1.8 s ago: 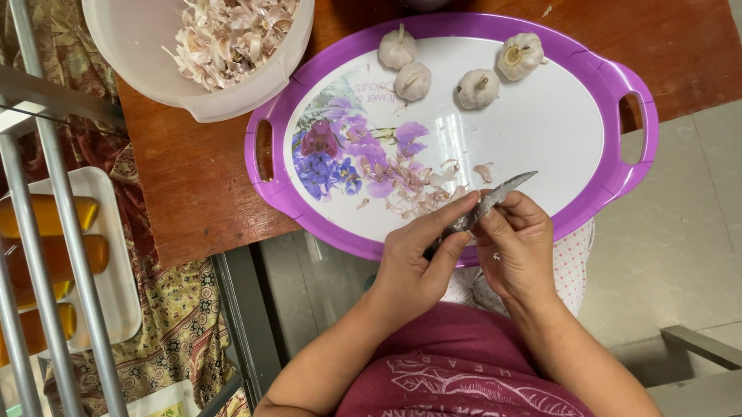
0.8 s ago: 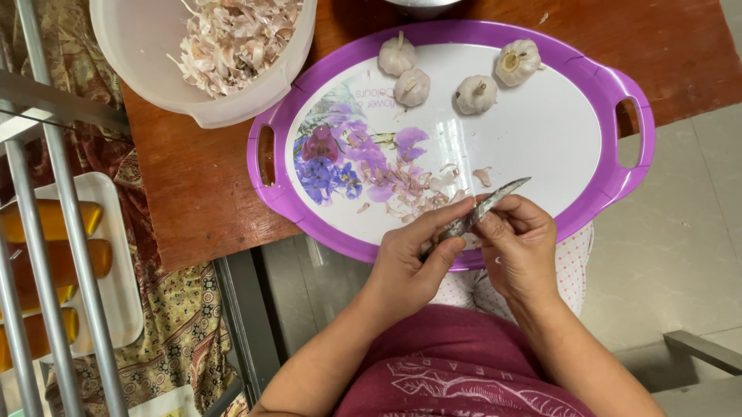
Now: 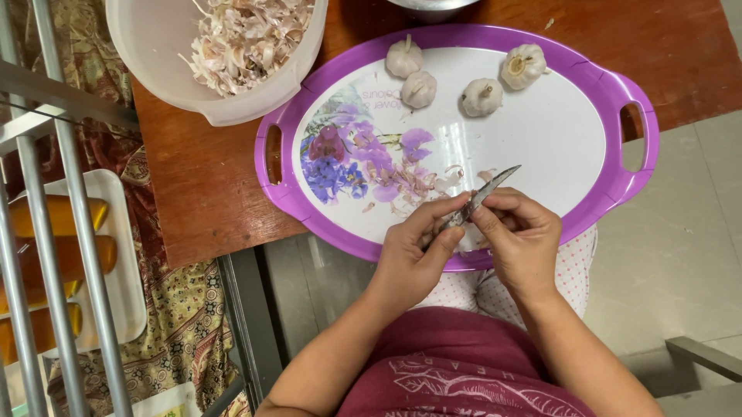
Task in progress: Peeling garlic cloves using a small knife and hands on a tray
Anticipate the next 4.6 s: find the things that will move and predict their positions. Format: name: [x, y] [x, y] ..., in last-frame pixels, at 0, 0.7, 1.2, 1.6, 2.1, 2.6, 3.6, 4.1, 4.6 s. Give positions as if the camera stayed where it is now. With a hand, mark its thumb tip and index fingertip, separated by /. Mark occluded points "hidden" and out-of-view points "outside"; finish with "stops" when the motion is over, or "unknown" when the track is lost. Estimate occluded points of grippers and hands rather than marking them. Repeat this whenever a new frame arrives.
small knife with dark handle: [454, 219] [460, 220] [450, 215] [465, 229] [465, 228] [456, 219] [469, 225] stops
left hand: [460, 226]/[468, 193] [460, 231]/[468, 204] [450, 228]/[452, 192] [468, 241]/[471, 200] [467, 242]/[473, 207] [453, 230]/[461, 198] [468, 232]/[482, 198] [461, 232]/[473, 200] [468, 234]/[481, 198]
right hand: [474, 209]/[484, 203] [481, 206]/[484, 194] [492, 213]/[490, 192] [484, 211]/[486, 192] [484, 214]/[488, 199] [483, 209]/[484, 192] [486, 209]/[492, 195] [486, 209]/[489, 195] [488, 210]/[502, 179]

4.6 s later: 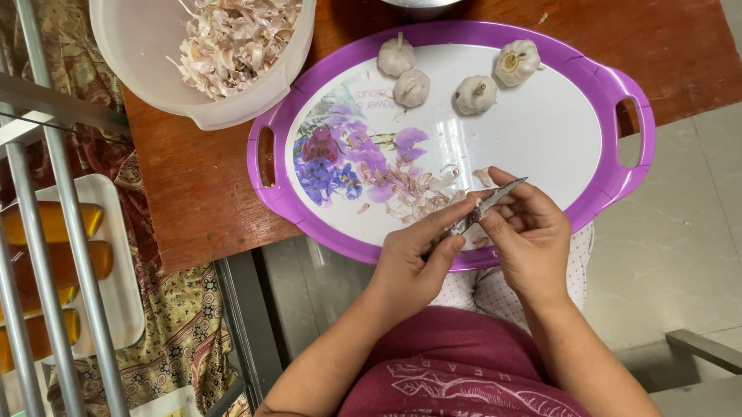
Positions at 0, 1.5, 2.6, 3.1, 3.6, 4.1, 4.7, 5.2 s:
right hand: [483, 210]/[497, 178] [487, 207]/[490, 196] [487, 205]/[483, 189] stops

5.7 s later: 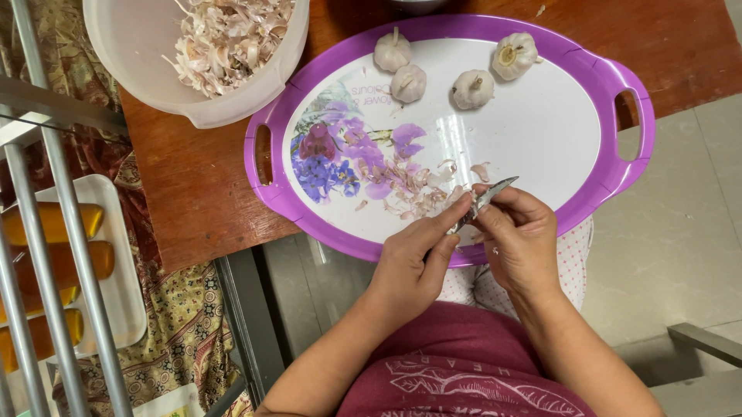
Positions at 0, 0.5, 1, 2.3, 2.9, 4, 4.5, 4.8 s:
small knife with dark handle: [459, 222] [455, 219] [454, 221] [394, 190] [411, 196] [457, 232] [454, 228] [450, 225]
slender garlic clove: hidden hidden hidden [528, 222] [499, 205] [476, 212] [471, 209] [465, 205]
left hand: [454, 234]/[469, 198] [454, 229]/[464, 194] [451, 230]/[463, 195] [395, 200]/[395, 164] [409, 207]/[413, 172] [458, 243]/[467, 208] [457, 239]/[462, 211] [451, 231]/[460, 209]
right hand: [478, 204]/[483, 193] [476, 203]/[485, 191] [478, 202]/[482, 187] [472, 8]/outside [493, 207]/[496, 197] [484, 220]/[510, 185] [472, 218]/[504, 191] [471, 217]/[498, 192]

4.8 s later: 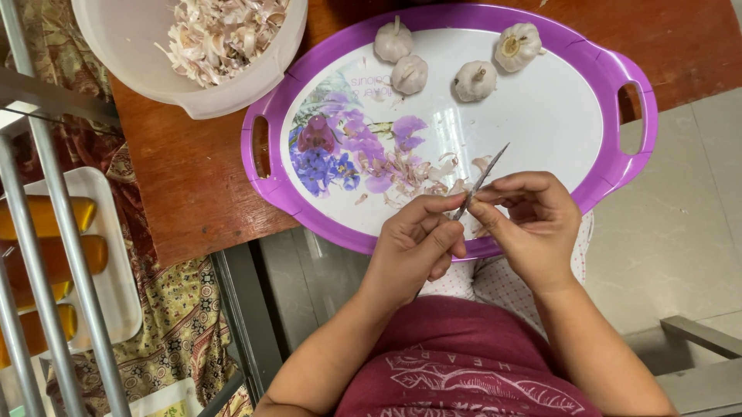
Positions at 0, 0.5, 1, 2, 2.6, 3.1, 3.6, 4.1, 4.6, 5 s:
small knife with dark handle: [454, 218] [453, 215] [439, 210] [459, 217] [464, 224] [464, 226] [457, 222] [442, 218] [465, 222] [463, 221]
slender garlic clove: [471, 198] [470, 195] [490, 189] [478, 196] [478, 204] [487, 205] [480, 202] [491, 199] [480, 202] [480, 199]
left hand: [455, 224]/[465, 202] [453, 221]/[461, 200] [437, 216]/[442, 193] [460, 226]/[469, 197] [464, 236]/[467, 198] [466, 239]/[474, 203] [457, 231]/[470, 200] [439, 222]/[449, 193] [463, 237]/[469, 198] [461, 232]/[473, 199]
right hand: [476, 210]/[503, 185] [469, 199]/[476, 186] [496, 190]/[486, 184] [475, 203]/[480, 192] [479, 204]/[479, 190] [479, 212]/[483, 199] [478, 202]/[481, 189] [487, 202]/[488, 192] [481, 205]/[480, 186] [480, 203]/[479, 183]

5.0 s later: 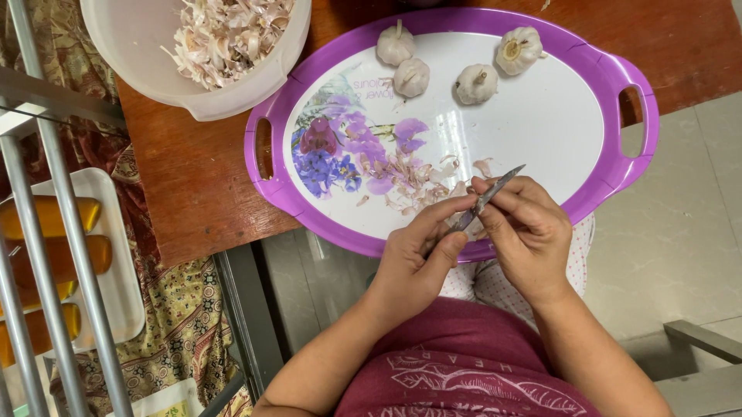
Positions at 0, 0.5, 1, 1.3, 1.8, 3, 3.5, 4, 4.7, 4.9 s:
small knife with dark handle: [461, 222] [456, 223] [434, 222] [458, 223] [456, 218] [449, 217] [413, 199] [404, 193] [403, 198] [417, 200]
slender garlic clove: [479, 200] [482, 196] [490, 188] [482, 193] [475, 198] [483, 192] [467, 162] hidden hidden hidden
brownish garlic clove: hidden hidden hidden hidden hidden hidden hidden [524, 223] [508, 216] [496, 187]
left hand: [460, 234]/[471, 201] [453, 232]/[467, 197] [431, 232]/[437, 195] [459, 236]/[462, 189] [460, 228]/[467, 188] [448, 231]/[457, 193] [414, 208]/[419, 169] [405, 199]/[411, 171] [405, 204]/[409, 169] [421, 209]/[431, 171]
right hand: [479, 205]/[478, 185] [486, 198]/[482, 184] [496, 192]/[489, 180] [489, 199]/[485, 185] [486, 202]/[483, 193] [494, 185]/[480, 188] [482, 155]/[472, 152] [487, 111]/[482, 107] [506, 219]/[491, 203] [507, 185]/[498, 173]

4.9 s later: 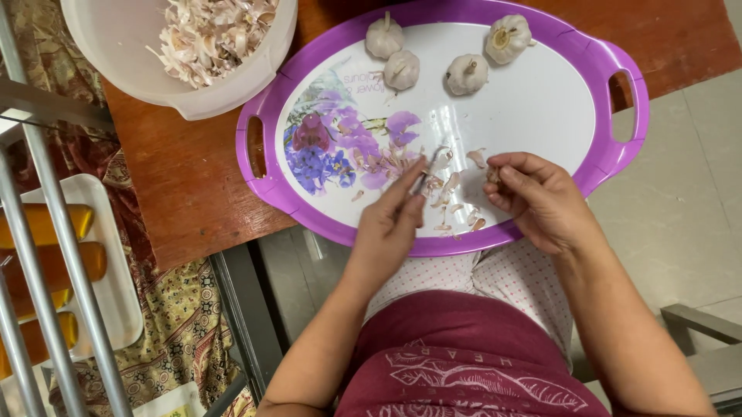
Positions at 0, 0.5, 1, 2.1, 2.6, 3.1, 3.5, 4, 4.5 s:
small knife with dark handle: [414, 191] [448, 196] [447, 196] [455, 192] [449, 195] [440, 198] [456, 208] [457, 206] [449, 203]
brownish garlic clove: [493, 175] [468, 171] [466, 174] [465, 176] [459, 177] [471, 181] [460, 191] [466, 192] [466, 184]
left hand: [418, 200]/[427, 161] [451, 208]/[454, 164] [449, 206]/[455, 167] [452, 204]/[456, 176] [445, 202]/[452, 180] [438, 207]/[444, 185] [457, 223]/[457, 186] [457, 218]/[463, 190] [449, 210]/[456, 185]
right hand: [504, 173]/[494, 162] [479, 178]/[468, 159] [476, 179]/[464, 161] [470, 186]/[463, 167] [469, 167]/[464, 169] [472, 185]/[473, 173] [459, 197]/[465, 181] [469, 197]/[472, 188] [466, 199]/[470, 174]

